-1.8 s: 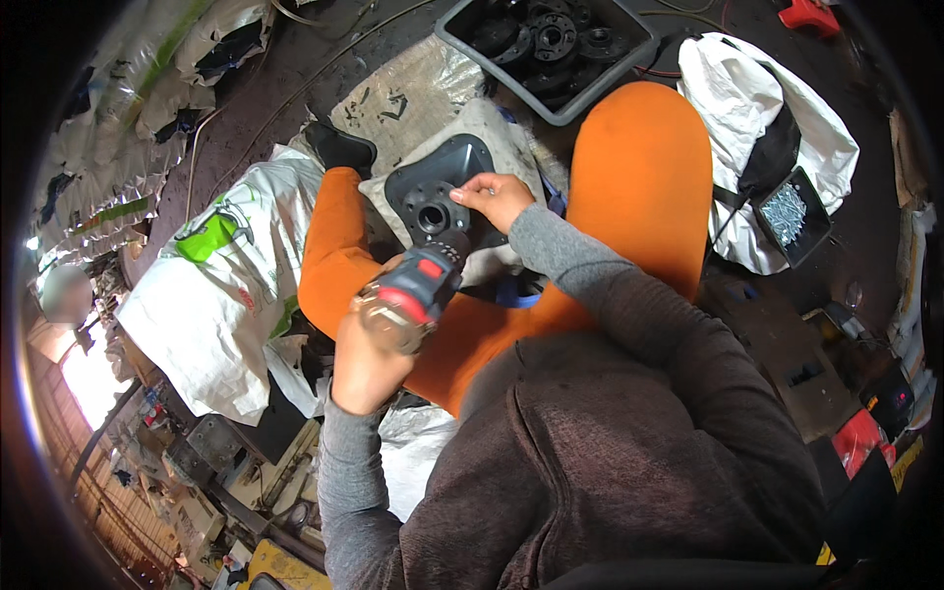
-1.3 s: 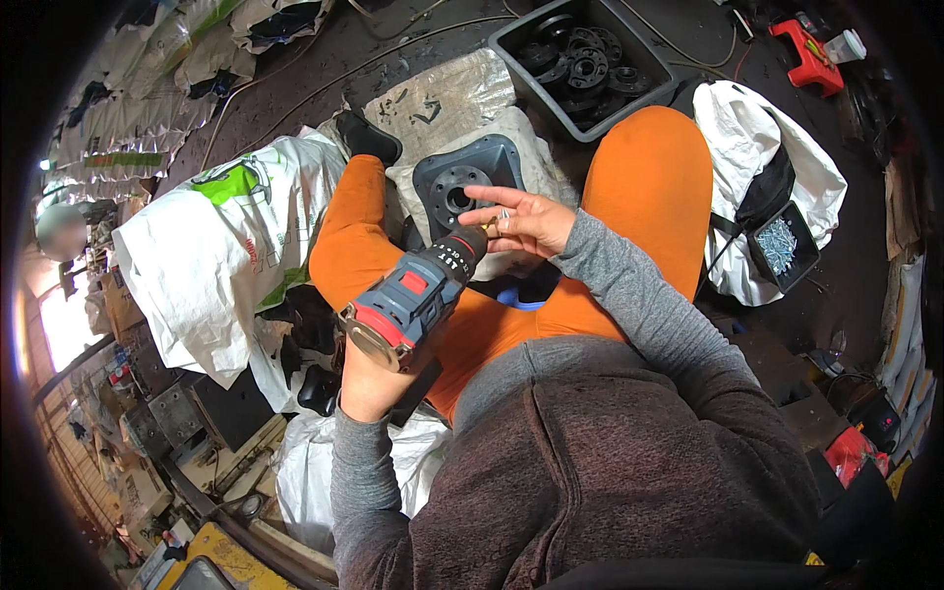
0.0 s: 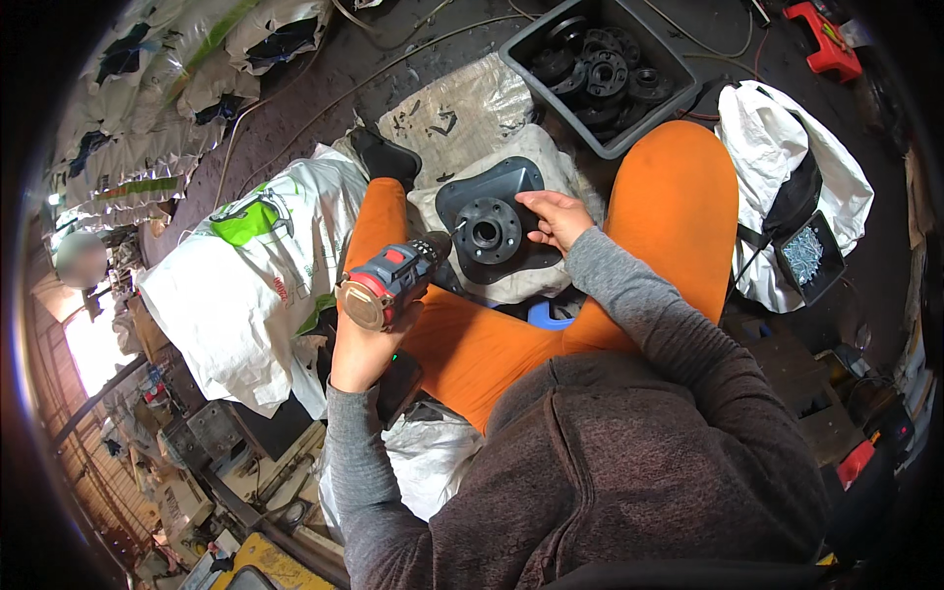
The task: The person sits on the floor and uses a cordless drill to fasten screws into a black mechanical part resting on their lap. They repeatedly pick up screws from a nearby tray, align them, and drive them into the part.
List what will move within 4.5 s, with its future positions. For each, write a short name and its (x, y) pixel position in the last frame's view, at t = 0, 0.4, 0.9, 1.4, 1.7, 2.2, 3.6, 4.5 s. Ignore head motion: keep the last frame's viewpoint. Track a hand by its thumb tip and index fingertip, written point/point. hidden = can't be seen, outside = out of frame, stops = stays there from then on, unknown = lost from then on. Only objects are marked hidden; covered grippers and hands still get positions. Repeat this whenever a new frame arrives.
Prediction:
cordless drill: (389, 282) (400, 269) (409, 262) (442, 329) (470, 337) (508, 343) (442, 256) (483, 384)
black plastic horn with flange: (490, 214) (490, 213) (491, 214) (488, 209) (488, 209) (488, 209) (493, 205) (444, 216)
handful of silver screws: hidden hidden hidden (543, 215) (539, 235) (536, 242) hidden hidden
left hand: (416, 312)/(411, 283) (411, 301)/(405, 276) (419, 293)/(417, 264) (471, 352)/(469, 329) (496, 357)/(495, 337) (513, 365)/(488, 307) (445, 287)/(443, 255) (468, 396)/(410, 348)
right hand: (524, 199)/(516, 200) (505, 215)/(509, 220) (504, 216)/(507, 220) (538, 210)/(519, 194) (534, 220)/(516, 203) (526, 226)/(511, 212) (499, 232)/(501, 233) (512, 194)/(503, 197)

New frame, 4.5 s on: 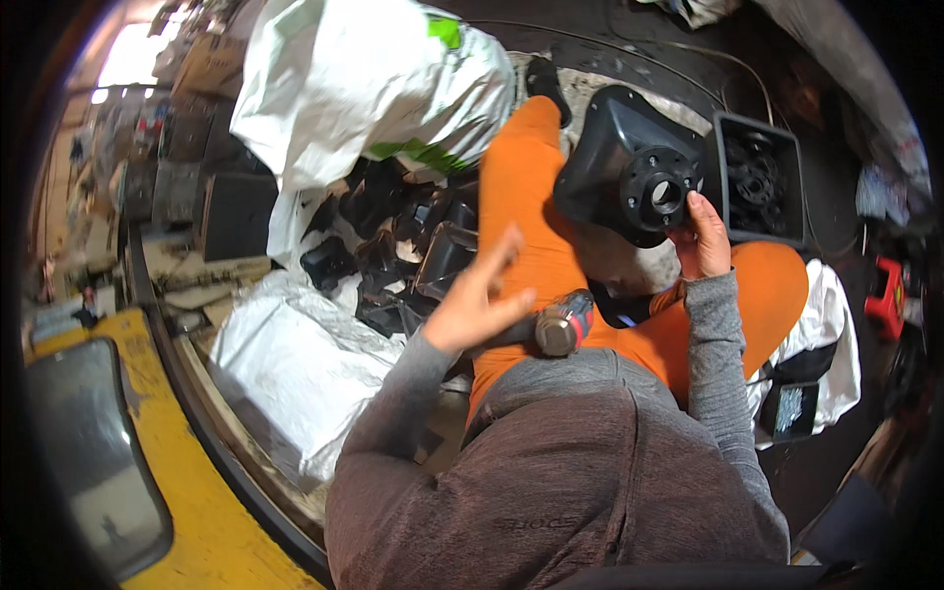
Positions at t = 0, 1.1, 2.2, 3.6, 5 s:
black plastic horn: hidden (392, 69) (599, 166) (649, 220) (642, 219)
handful of silver screws: hidden hidden hidden (785, 410) (612, 260)
left hand: (532, 313)/(515, 232) (433, 64)/(425, 59) (548, 130)/(553, 123) (618, 248)/(650, 237) (605, 266)/(604, 257)
right hand: (690, 195)/(679, 192) (779, 261)/(774, 239) (763, 392)/(774, 401) (792, 399)/(791, 401) (621, 256)/(602, 256)

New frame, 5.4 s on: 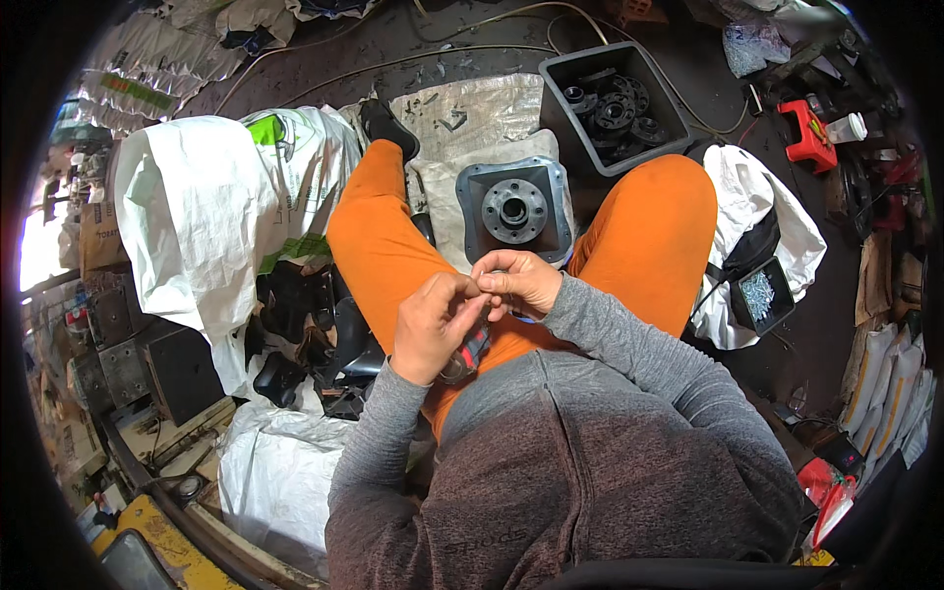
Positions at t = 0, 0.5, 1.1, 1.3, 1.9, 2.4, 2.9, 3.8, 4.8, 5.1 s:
cordless drill: (469, 348) (452, 335) (408, 319) (408, 317) (415, 255) (419, 212) (428, 194) (453, 196) (458, 306) (455, 305)
black plastic horn: (512, 208) (512, 208) (512, 208) (512, 208) (511, 207) (513, 198) (511, 201) (514, 202) (527, 194) (527, 194)
black round flange: (513, 211) (513, 211) (513, 211) (513, 211) (509, 216) (497, 208) (491, 208) (501, 222) (515, 204) (515, 204)
handful of silver screws: (484, 289) (532, 259) (528, 259) (530, 260) hidden hidden hidden hidden (547, 252) (540, 265)
left hand: (481, 307)/(472, 290) (447, 365)/(444, 318) (430, 341)/(437, 320) (429, 350)/(434, 324) (425, 294)/(428, 268) (424, 258)/(432, 227) (425, 240)/(425, 216) (438, 234)/(441, 213) (465, 336)/(470, 317) (464, 337)/(468, 315)
right hand: (481, 275)/(474, 279) (521, 230)/(512, 227) (524, 223)/(515, 228) (521, 224)/(512, 229) (551, 203)/(543, 215) (519, 199)/(515, 210) (511, 202)/(511, 213) (520, 235)/(532, 247) (555, 225)/(530, 211) (547, 232)/(515, 228)

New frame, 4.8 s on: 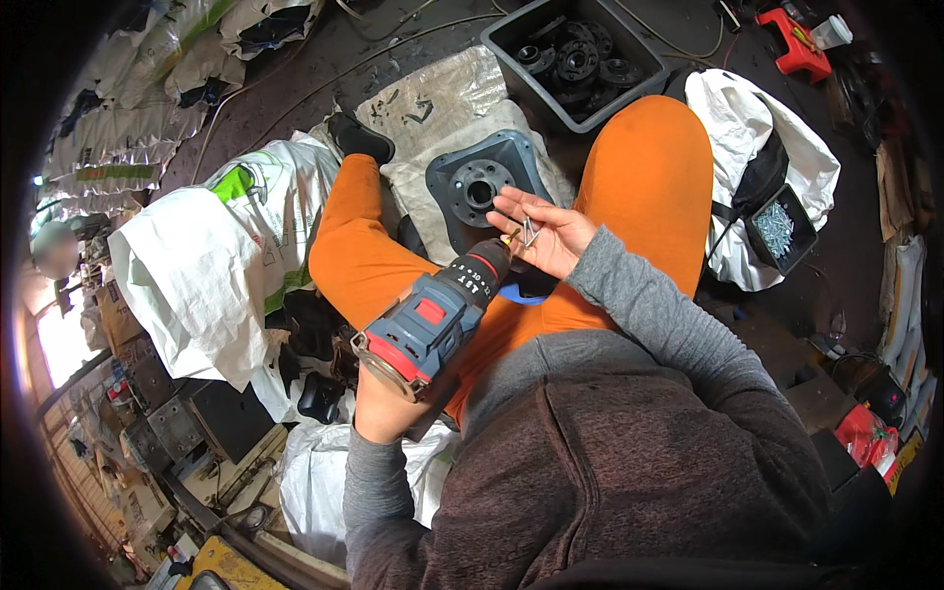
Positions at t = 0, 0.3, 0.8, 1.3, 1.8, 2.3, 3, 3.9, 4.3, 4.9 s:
cordless drill: (426, 323) (424, 322) (418, 339) (450, 362) (394, 324) (400, 287) (447, 272) (414, 260) (412, 296) (433, 314)
handful of silver screws: (528, 232) (522, 248) (536, 272) (532, 273) (556, 232) hidden hidden hidden (543, 194) (515, 228)
left hand: (448, 345)/(447, 326) (449, 346)/(446, 325) (437, 366)/(436, 340) (451, 379)/(434, 320) (419, 354)/(421, 316) (418, 310)/(419, 281) (429, 301)/(431, 234) (417, 305)/(415, 267) (432, 322)/(438, 295) (446, 336)/(445, 292)
right hand: (529, 203)/(501, 193) (521, 213)/(488, 215) (515, 246)/(502, 248) (509, 248)/(496, 252) (534, 190)/(522, 198) (488, 164)/(502, 181) (487, 166)/(499, 183) (483, 175)/(497, 190) (542, 170)/(528, 155) (514, 197)/(501, 189)

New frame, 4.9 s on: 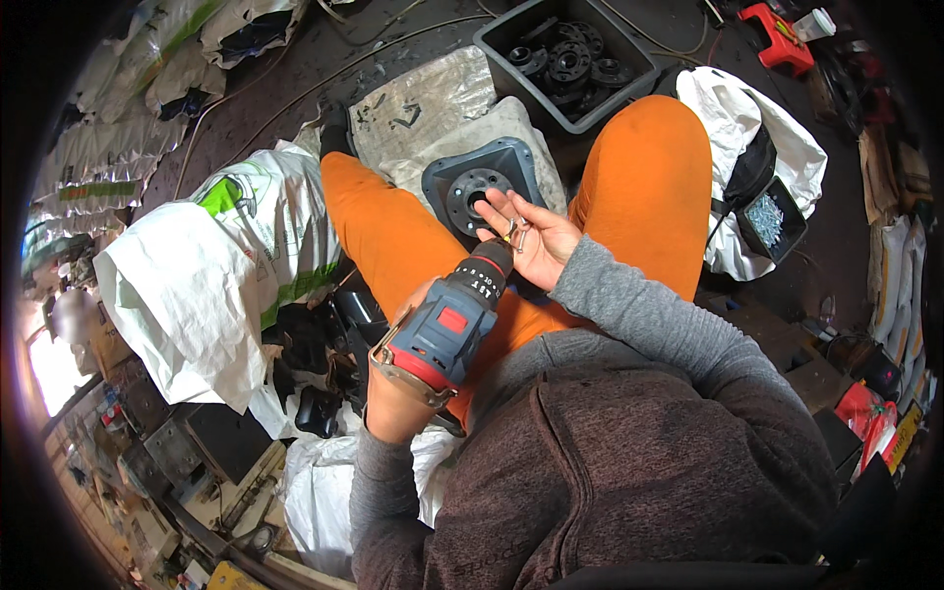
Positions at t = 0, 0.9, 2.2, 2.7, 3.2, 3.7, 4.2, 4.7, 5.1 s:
cordless drill: (447, 324) (451, 320) (460, 282) (438, 278) (467, 319) (442, 326) (467, 316) (423, 252) (426, 236)
handful of silver screws: (519, 232) (516, 247) hidden hidden (535, 222) (516, 231) (502, 221) hidden hidden
left hand: (460, 346)/(458, 301) (463, 348)/(446, 278) (460, 312)/(459, 256) (469, 301)/(472, 272) (485, 349)/(491, 315) (467, 347)/(472, 324) (481, 344)/(451, 273) (437, 286)/(433, 248) (433, 258)/(435, 219)
right hand: (516, 200)/(503, 193) (513, 207)/(496, 214) (493, 194)/(489, 205) (509, 186)/(504, 188) (535, 206)/(517, 175) (537, 203)/(515, 230) (509, 205)/(495, 218) (504, 198)/(505, 200) (489, 214)/(486, 211)

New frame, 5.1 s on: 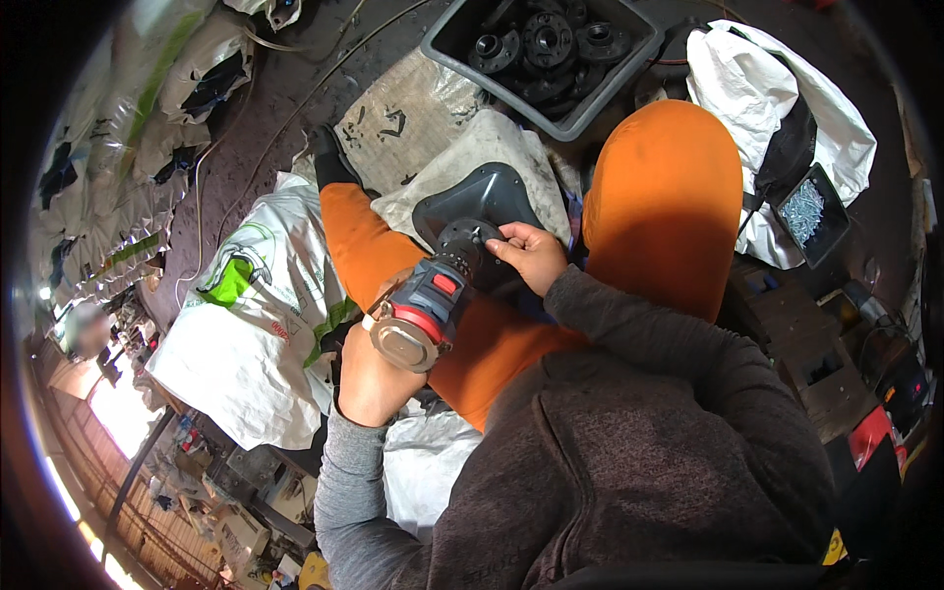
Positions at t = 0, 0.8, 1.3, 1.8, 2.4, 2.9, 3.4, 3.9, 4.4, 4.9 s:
cordless drill: (420, 310) (447, 314) (485, 390) stops
black plastic horn: (476, 215) (473, 211) (321, 327) hidden hidden hidden hidden hidden hidden hidden
black plastic horn: hidden hidden hidden hidden (239, 380) (388, 216) (474, 221) (466, 195) (476, 215) (476, 215)
black round flange: (470, 248) (475, 228) (382, 332) hidden hidden hidden hidden hidden hidden hidden
black round flange: hidden hidden hidden hidden hidden (552, 38) (490, 29) (524, 234) (458, 248) (458, 248)
left hand: (427, 343)/(421, 302) (456, 356)/(442, 326) (402, 407)/(352, 382) (345, 405)/(331, 401) (242, 377)/(235, 381) (438, 276)/(400, 217) (526, 268)/(515, 232) (447, 231)/(432, 211) (401, 243)/(365, 222) (404, 252)/(363, 233)
right hand: (489, 246)/(487, 240) (492, 229)/(499, 217) (385, 331)/(371, 309) (472, 204)/(469, 190) (660, 88)/(646, 78) (554, 36)/(583, 28) (517, 54)/(522, 35) (535, 257)/(530, 242) (789, 208)/(806, 184) (779, 173)/(794, 156)

